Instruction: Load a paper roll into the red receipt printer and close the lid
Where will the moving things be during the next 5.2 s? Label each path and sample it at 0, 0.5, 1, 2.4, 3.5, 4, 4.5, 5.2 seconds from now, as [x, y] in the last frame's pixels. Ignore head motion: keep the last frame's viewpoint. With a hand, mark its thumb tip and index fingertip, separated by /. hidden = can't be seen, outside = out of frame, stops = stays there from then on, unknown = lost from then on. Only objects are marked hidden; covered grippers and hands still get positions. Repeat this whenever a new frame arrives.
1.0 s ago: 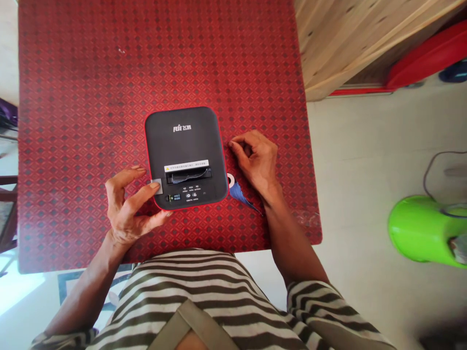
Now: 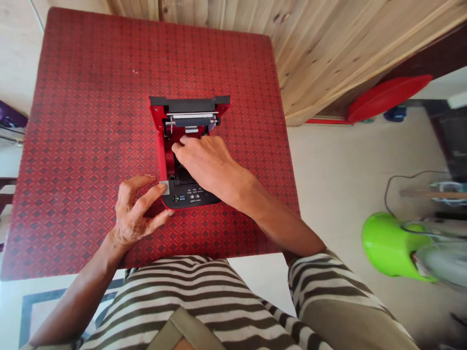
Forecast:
black paper roll with white core: [184, 163] [209, 148] [222, 144] hidden [219, 143] stops
black paper roll with white core: [227, 186] [227, 186] [227, 186] [187, 160] [183, 162] [183, 162] [188, 165] hidden
left hand: [172, 208]/[163, 184] [172, 207]/[164, 184] [173, 206]/[164, 183] [172, 209]/[165, 184] [174, 208]/[165, 184] [168, 221]/[161, 184] [186, 142]/[176, 76] [195, 205]/[197, 170]
right hand: [182, 150]/[178, 161] [207, 156]/[205, 146] [208, 149]/[213, 142] [197, 160]/[187, 161] [186, 181]/[183, 183] [192, 169]/[185, 173] [200, 186]/[189, 186] [211, 186]/[200, 174]

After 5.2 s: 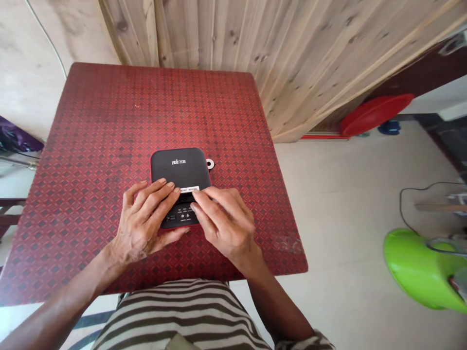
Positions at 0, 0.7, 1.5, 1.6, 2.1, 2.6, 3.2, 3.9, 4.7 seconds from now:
red and black receipt printer with hinged lid: [181, 185] [182, 189] [182, 187] [182, 188] [179, 179] [181, 178] [179, 178] [174, 176] [183, 177]
black paper roll with white core: [210, 165] [210, 165] [210, 165] [210, 165] [210, 165] [210, 165] [210, 165] [210, 165] [180, 181]
black paper roll with white core: hidden hidden hidden hidden [182, 184] [175, 181] [226, 202] [218, 206] [218, 206]
left hand: [187, 225]/[184, 192] [172, 227]/[156, 203] [169, 224]/[157, 205] [168, 223]/[157, 205] [169, 224]/[157, 205] [168, 224]/[157, 205] [169, 223]/[157, 204] stops
right hand: [198, 206]/[187, 195] [227, 179]/[221, 181] [226, 178]/[221, 181] [226, 178]/[221, 180] [220, 177]/[215, 178] [177, 177]/[175, 182] [225, 208]/[223, 200] [214, 177]/[214, 165] [190, 185]/[181, 180]

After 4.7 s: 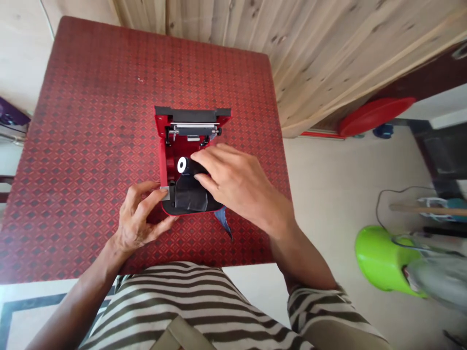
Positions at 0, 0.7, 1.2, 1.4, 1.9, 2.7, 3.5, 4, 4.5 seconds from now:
red and black receipt printer with hinged lid: [191, 162] [193, 162] [189, 163] [189, 163] [192, 171] [191, 174] [191, 171] [189, 166] [190, 161]
black paper roll with white core: [190, 166] [184, 170] [186, 170] [186, 170] [188, 183] hidden hidden [188, 164] [182, 164]
left hand: [175, 213]/[165, 189] [174, 214]/[164, 190] [174, 221]/[156, 183] [168, 189]/[148, 131] [177, 192]/[181, 155] [180, 220]/[175, 185] [172, 211]/[164, 193] stops
right hand: [199, 171]/[190, 165] [190, 168]/[183, 171] [190, 184]/[183, 185] [197, 181]/[188, 181] [201, 193]/[191, 187] [228, 172]/[223, 168] [225, 164]/[219, 166] [231, 161]/[224, 163] [185, 159]/[180, 163]

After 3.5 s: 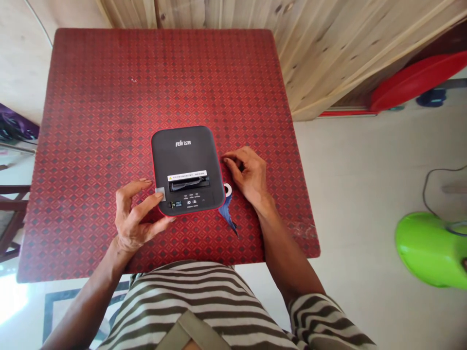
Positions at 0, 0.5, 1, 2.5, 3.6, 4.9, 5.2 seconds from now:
red and black receipt printer with hinged lid: [188, 170] [185, 165] [185, 160] [180, 156] [185, 161] [185, 166] [185, 168]
black paper roll with white core: hidden [184, 163] [179, 164] [224, 145] stops
black paper roll with white core: [227, 191] [227, 191] hidden [223, 188] [181, 164] [184, 186] hidden
left hand: [172, 212]/[160, 195] [172, 212]/[161, 194] [171, 212]/[159, 194] [171, 209]/[160, 189] [170, 213]/[161, 193] [183, 200]/[178, 153] [192, 218]/[183, 179]
right hand: [226, 159]/[221, 161] [231, 156]/[225, 158] [181, 158]/[178, 162] [224, 197]/[222, 184] [182, 158]/[176, 165] [198, 193]/[192, 197] [196, 195]/[193, 196]

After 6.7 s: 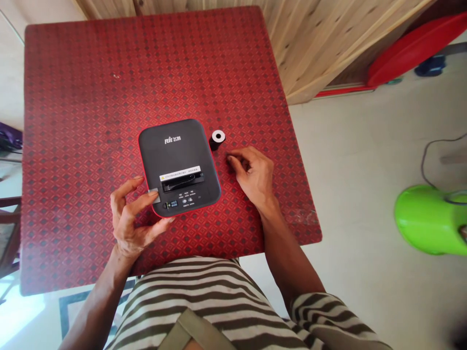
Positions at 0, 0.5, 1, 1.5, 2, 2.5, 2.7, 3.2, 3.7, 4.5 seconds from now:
red and black receipt printer with hinged lid: [180, 167] [172, 157] [176, 156] [172, 156] [170, 156] [174, 157] [173, 158] [178, 158] [177, 159] [168, 164]
black paper roll with white core: [217, 139] [217, 139] [217, 139] [217, 139] [217, 139] [257, 139] [190, 166] [176, 162] [172, 166] [172, 170]
black paper roll with white core: hidden [172, 167] [173, 164] [229, 177] [221, 181] stops
left hand: [172, 211]/[155, 193] [171, 211]/[155, 194] [172, 212]/[155, 194] [172, 211]/[156, 191] [174, 212]/[156, 190] [174, 213]/[156, 192] [173, 212]/[155, 191] [172, 213]/[156, 193] [173, 214]/[156, 193] [152, 148]/[121, 89]
right hand: [230, 157]/[226, 157] [182, 163]/[175, 166] [174, 162]/[171, 161] [225, 185]/[225, 173] [233, 163]/[230, 152] [239, 156]/[232, 136] [197, 176]/[183, 167] [176, 153]/[175, 163] [173, 182]/[161, 174] [189, 184]/[178, 191]

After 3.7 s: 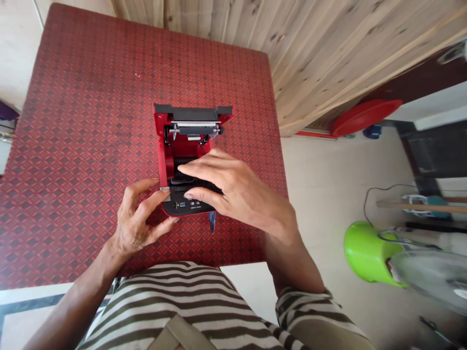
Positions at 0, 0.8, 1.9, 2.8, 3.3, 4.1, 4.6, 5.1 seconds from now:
red and black receipt printer with hinged lid: [191, 161] [192, 165] [188, 171] [194, 173] [190, 174] [188, 161] stops
black paper roll with white core: [187, 167] [191, 172] hidden hidden hidden [191, 170] [196, 168] [234, 153]
left hand: [176, 213]/[168, 190] [184, 147]/[167, 88] [181, 209]/[172, 183] [173, 210]/[165, 191] stops
right hand: [186, 182]/[175, 172] [203, 186]/[189, 192] [224, 138]/[209, 130] [234, 136]/[201, 149] [253, 141]/[220, 151] [185, 161]/[181, 167] [191, 169]/[184, 165] [222, 155]/[226, 148]

